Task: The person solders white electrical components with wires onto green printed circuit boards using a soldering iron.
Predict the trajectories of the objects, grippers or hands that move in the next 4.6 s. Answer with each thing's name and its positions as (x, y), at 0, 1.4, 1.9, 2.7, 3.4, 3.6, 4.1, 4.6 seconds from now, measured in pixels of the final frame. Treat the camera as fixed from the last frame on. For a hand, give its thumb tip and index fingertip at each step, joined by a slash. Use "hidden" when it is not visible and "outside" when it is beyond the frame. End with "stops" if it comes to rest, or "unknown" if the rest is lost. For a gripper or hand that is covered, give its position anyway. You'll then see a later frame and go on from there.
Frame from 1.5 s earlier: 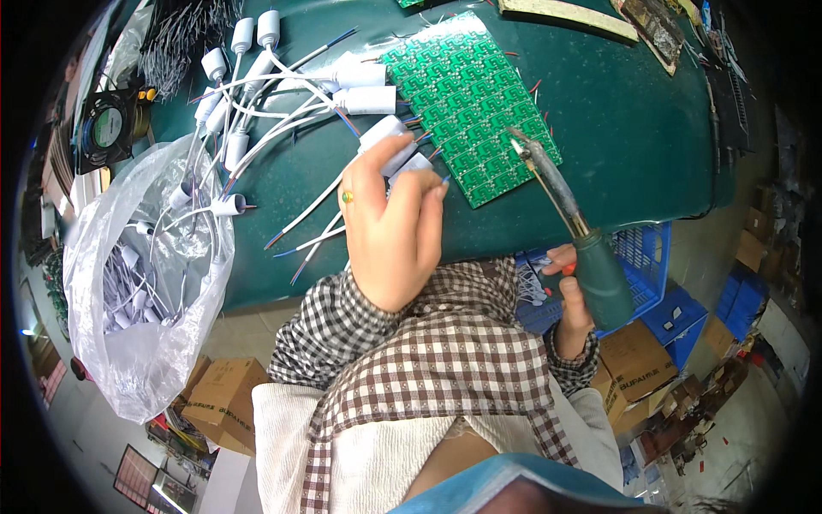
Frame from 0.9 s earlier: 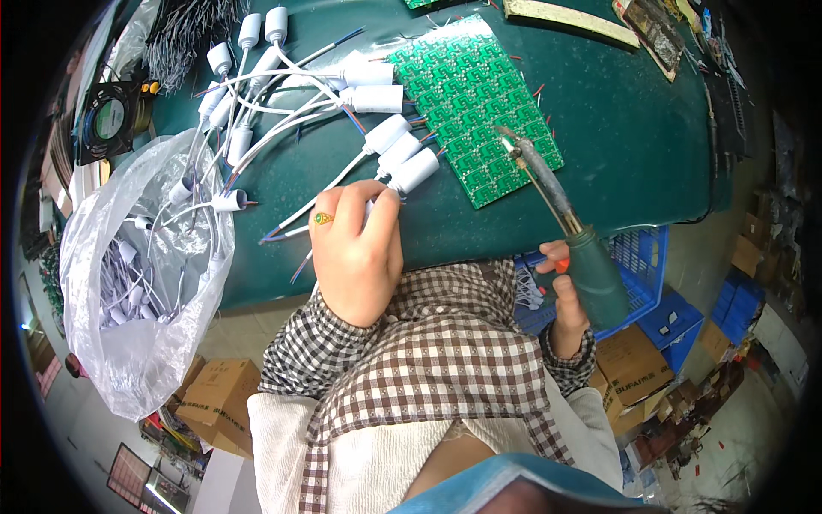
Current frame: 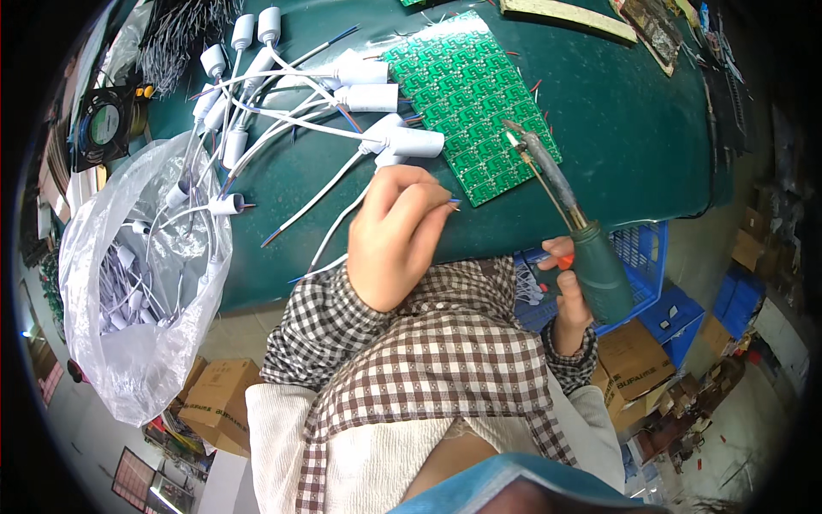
green-handled soldering iron: (586, 235) (544, 217) (550, 205) (577, 227) (560, 261) (554, 263) (541, 260) (543, 260)
white lamp socket with wire: hidden (454, 251) (452, 245) (438, 212) (427, 186) (429, 186) (429, 185) hidden
left hand: (437, 210)/(440, 198) (473, 246)/(477, 239) (471, 236)/(473, 228) (442, 196)/(436, 188) (439, 174)/(432, 170) stops
right hand: (562, 274)/(556, 239) (491, 240)/(511, 217) (488, 235)/(508, 221) (519, 255)/(552, 219) (520, 300)/(550, 249) (512, 305)/(541, 257) (502, 300)/(530, 259) (504, 298)/(531, 258)

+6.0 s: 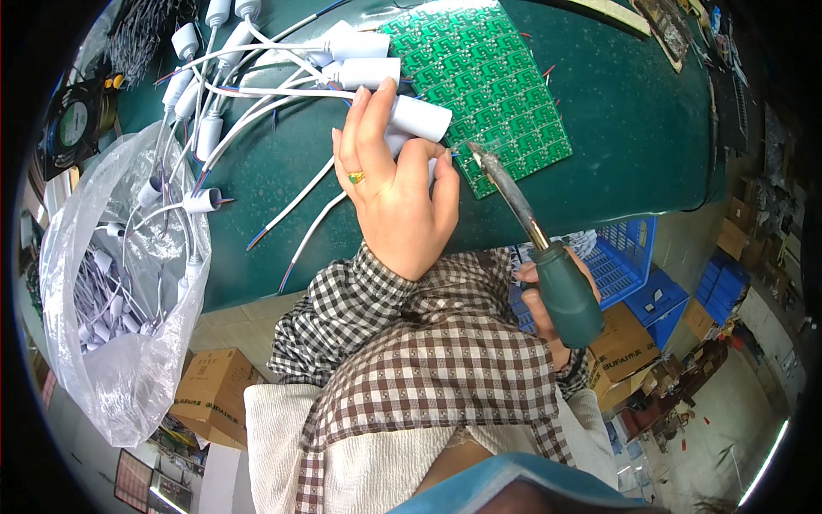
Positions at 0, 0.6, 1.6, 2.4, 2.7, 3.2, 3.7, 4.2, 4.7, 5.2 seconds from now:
white lamp socket with wire: (429, 171) (429, 172) (429, 170) (426, 171) (428, 170) (411, 174) (409, 169) (409, 164) (418, 168) (419, 170)
left hand: (439, 159)/(434, 153) (440, 159)/(432, 155) (439, 158)/(432, 156) (435, 160)/(430, 154) (438, 162)/(428, 157) (435, 194)/(432, 159) (427, 179)/(438, 160) (431, 173)/(434, 159) (428, 164)/(427, 157) (430, 163)/(426, 158)
right hand: (505, 295)/(532, 256) (501, 293)/(530, 251) (512, 288)/(545, 244) (512, 286)/(546, 241) (512, 287)/(546, 240) (514, 284)/(545, 240) (520, 283)/(547, 237) (520, 283)/(547, 235) (514, 284)/(546, 236) (499, 291)/(527, 249)

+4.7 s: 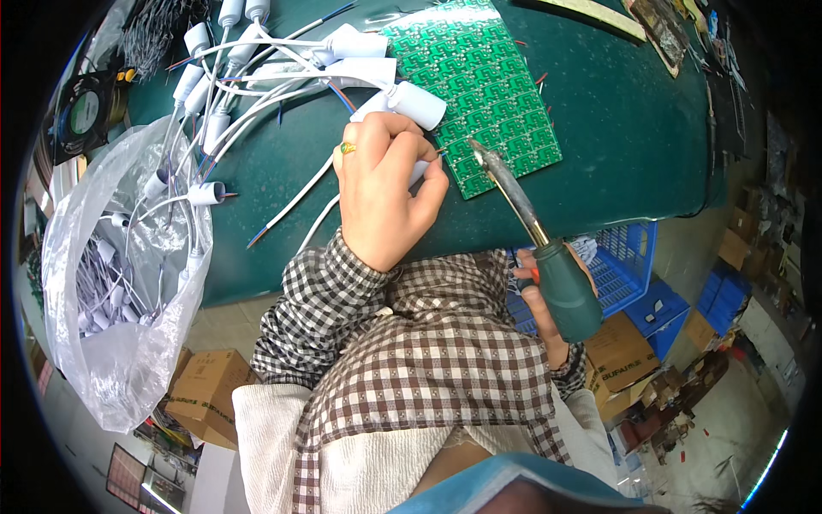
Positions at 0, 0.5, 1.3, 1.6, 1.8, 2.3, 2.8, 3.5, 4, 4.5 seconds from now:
green-handled soldering iron: (547, 249) (534, 251) (534, 252) (532, 251) (531, 251) (539, 254) (549, 253) (566, 247) (584, 235) (594, 232)
left hand: (427, 167)/(425, 160) (428, 166)/(424, 161) (430, 166)/(426, 161) (430, 168)/(426, 163) (431, 166)/(427, 161) (430, 167)/(426, 161) (428, 166)/(424, 160) (430, 162)/(427, 159) (445, 164)/(437, 153) (222, 201)/(205, 177)
right hand: (510, 286)/(541, 240) (495, 293)/(524, 252) (496, 289)/(524, 252) unknown

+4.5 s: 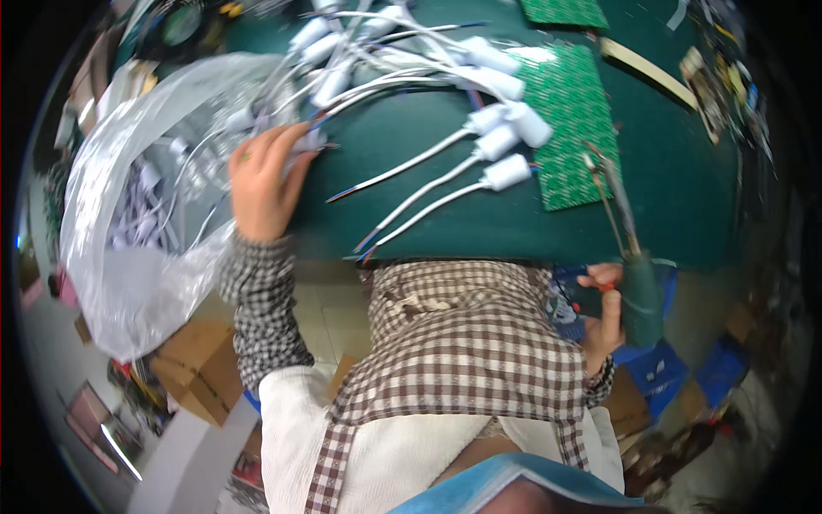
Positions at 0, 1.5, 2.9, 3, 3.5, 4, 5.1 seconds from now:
green-handled soldering iron: (637, 261) (614, 286) (578, 284) stops
white lamp socket with wire: (306, 139) hidden hidden hidden hidden hidden (521, 189)
left hand: (307, 155)/(302, 125) (521, 185)/(518, 181) stops
right hand: (611, 292)/(604, 270) (580, 317)/(603, 276) (541, 313)/(569, 286) (541, 313)/(569, 285) (549, 314)/(576, 286) (545, 317)/(569, 291) (543, 316)/(567, 291)

